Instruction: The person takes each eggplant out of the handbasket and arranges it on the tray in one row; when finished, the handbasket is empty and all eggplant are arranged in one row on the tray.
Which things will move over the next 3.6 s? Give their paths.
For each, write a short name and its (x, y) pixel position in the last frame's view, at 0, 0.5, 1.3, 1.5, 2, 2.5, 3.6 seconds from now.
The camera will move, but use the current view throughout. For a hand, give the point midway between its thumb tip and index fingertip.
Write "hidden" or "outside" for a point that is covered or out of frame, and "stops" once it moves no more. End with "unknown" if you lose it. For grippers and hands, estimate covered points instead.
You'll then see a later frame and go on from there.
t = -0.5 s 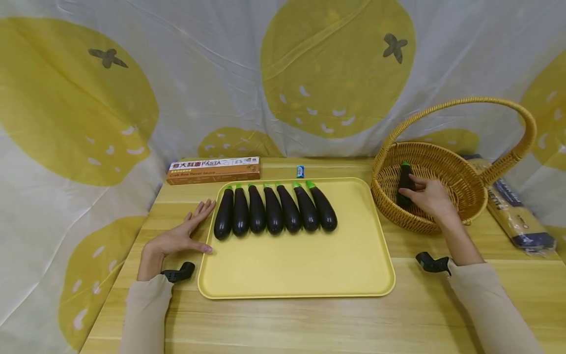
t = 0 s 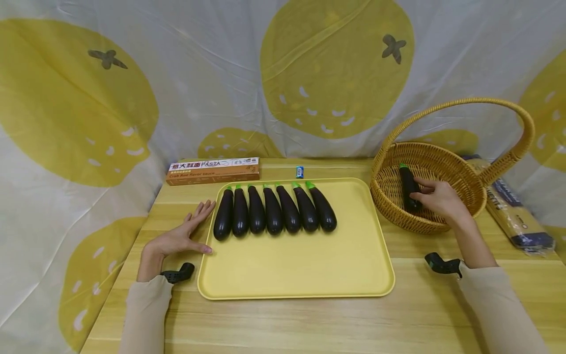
dark purple eggplant with green stem: (409, 189) (408, 187) (411, 190) (414, 192) (427, 190) (396, 204) (343, 207)
right hand: (409, 185) (407, 184) (408, 186) (411, 187) (429, 187) (402, 201) (338, 203)

